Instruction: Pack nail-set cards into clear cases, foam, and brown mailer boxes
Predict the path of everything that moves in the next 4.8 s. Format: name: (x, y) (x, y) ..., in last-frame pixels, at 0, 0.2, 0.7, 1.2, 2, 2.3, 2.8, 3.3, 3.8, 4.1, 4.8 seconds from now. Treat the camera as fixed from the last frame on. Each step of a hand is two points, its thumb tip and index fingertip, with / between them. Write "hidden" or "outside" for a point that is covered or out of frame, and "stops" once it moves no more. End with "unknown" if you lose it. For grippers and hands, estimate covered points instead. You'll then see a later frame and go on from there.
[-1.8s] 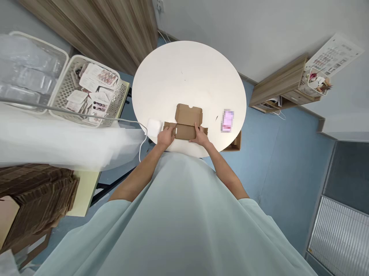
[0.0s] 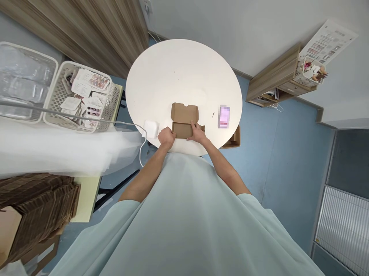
white foam-wrapped case: (150, 130) (150, 130) (150, 130) (150, 130) (150, 130) (150, 130) (153, 126) (155, 126) (183, 129) (185, 131) (186, 132)
left hand: (172, 134)/(172, 134) (171, 134)/(171, 134) (171, 134)/(170, 134) (172, 135)/(172, 135) (172, 135)/(172, 135) (174, 133)/(172, 134) (155, 130)/(145, 125) (156, 129)/(152, 124) (180, 131)/(182, 123) (183, 131)/(177, 123) (181, 134)/(181, 127)
right hand: (185, 141)/(190, 120) (187, 138)/(192, 120) (203, 134)/(202, 135) (193, 131)/(195, 133) (198, 132)/(196, 133) (196, 132)/(198, 135) (200, 132)/(203, 138) (193, 131)/(196, 135) (184, 129)/(185, 122) (189, 130)/(191, 127) (192, 133)/(191, 133)

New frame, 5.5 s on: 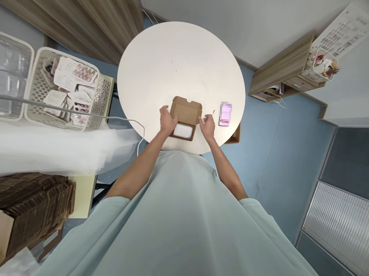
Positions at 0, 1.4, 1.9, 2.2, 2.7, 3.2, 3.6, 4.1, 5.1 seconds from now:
brown cardboard mailer box: (186, 120) (187, 125) (186, 130) (186, 132) (186, 130) (185, 129) (188, 137) (189, 134) (191, 140)
left hand: (175, 116)/(169, 106) (175, 132)/(175, 120) (174, 140)/(177, 133) (174, 141)/(176, 135) (174, 140)/(177, 134) (174, 140)/(175, 131) (174, 135)/(172, 132) (177, 134)/(176, 128) (178, 142)/(174, 135)
right hand: (199, 117)/(203, 116) (199, 132)/(201, 122) (199, 140)/(197, 133) (198, 142)/(195, 136) (199, 139)/(197, 135) (197, 137)/(196, 132) (201, 134)/(199, 134) (202, 132)/(201, 127) (202, 141)/(201, 136)

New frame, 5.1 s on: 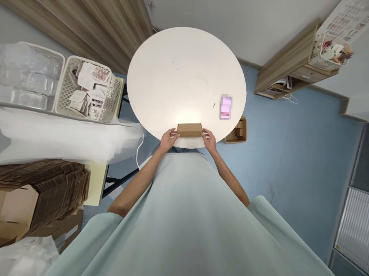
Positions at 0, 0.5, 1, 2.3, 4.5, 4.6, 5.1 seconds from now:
brown cardboard mailer box: (190, 130) (194, 145) (214, 162) (265, 140) (245, 127) (245, 127) hidden
left hand: (179, 135)/(176, 128) (187, 150)/(185, 146) (203, 166)/(203, 159) unknown
right hand: (202, 133)/(202, 129) (203, 149)/(206, 148) (222, 171)/(226, 169) (259, 146)/(261, 145) (246, 136)/(243, 135) (254, 133)/(251, 132) (281, 127)/(277, 125)

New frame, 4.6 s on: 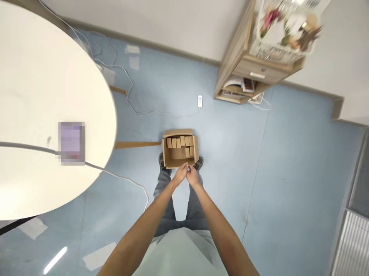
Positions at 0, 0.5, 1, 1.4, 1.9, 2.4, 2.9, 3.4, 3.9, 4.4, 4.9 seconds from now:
right hand: (186, 168)/(184, 165) (179, 187)/(178, 179) outside/(55, 271) outside outside outside unknown

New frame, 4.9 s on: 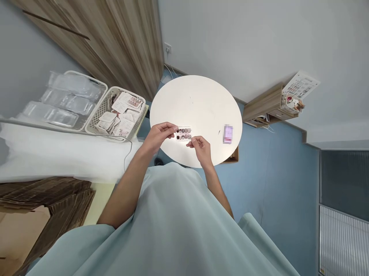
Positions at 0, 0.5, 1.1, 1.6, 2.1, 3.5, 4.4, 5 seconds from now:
card of dark press-on nails: (184, 134) (188, 137) (189, 132) (186, 135) (188, 134) (188, 142) (193, 137) (182, 138)
left hand: (179, 127)/(176, 130) (187, 130)/(192, 128) (184, 127)/(182, 123) (181, 128)/(179, 124) (185, 130)/(183, 128) (185, 133)/(191, 145) (191, 133)/(187, 126) (180, 135)/(175, 129)
right hand: (191, 136)/(190, 141) (195, 140)/(193, 144) (194, 139)/(194, 144) (193, 139)/(194, 143) (193, 141)/(193, 145) (188, 139)/(188, 129) (192, 136)/(198, 126) (180, 144)/(183, 125)

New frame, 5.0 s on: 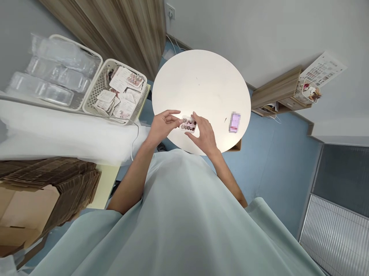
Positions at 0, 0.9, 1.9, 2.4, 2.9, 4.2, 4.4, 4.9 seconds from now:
card of dark press-on nails: (188, 124) (170, 125) stops
clear plastic case: hidden hidden hidden (56, 84) (108, 88) (205, 137) (205, 138) (204, 141)
left hand: (187, 121)/(181, 114) (133, 123)/(132, 118) (87, 83)/(62, 72) (92, 86)/(62, 73) (121, 101)/(96, 75) (208, 145)/(201, 122) (208, 145)/(202, 123) (208, 148)/(202, 128)
right hand: (185, 131)/(190, 110) (167, 129)/(169, 113) (110, 109)/(109, 84) (126, 116)/(123, 94) (134, 117)/(134, 94) (205, 147)/(203, 129) (206, 148)/(204, 130) (205, 150)/(202, 134)

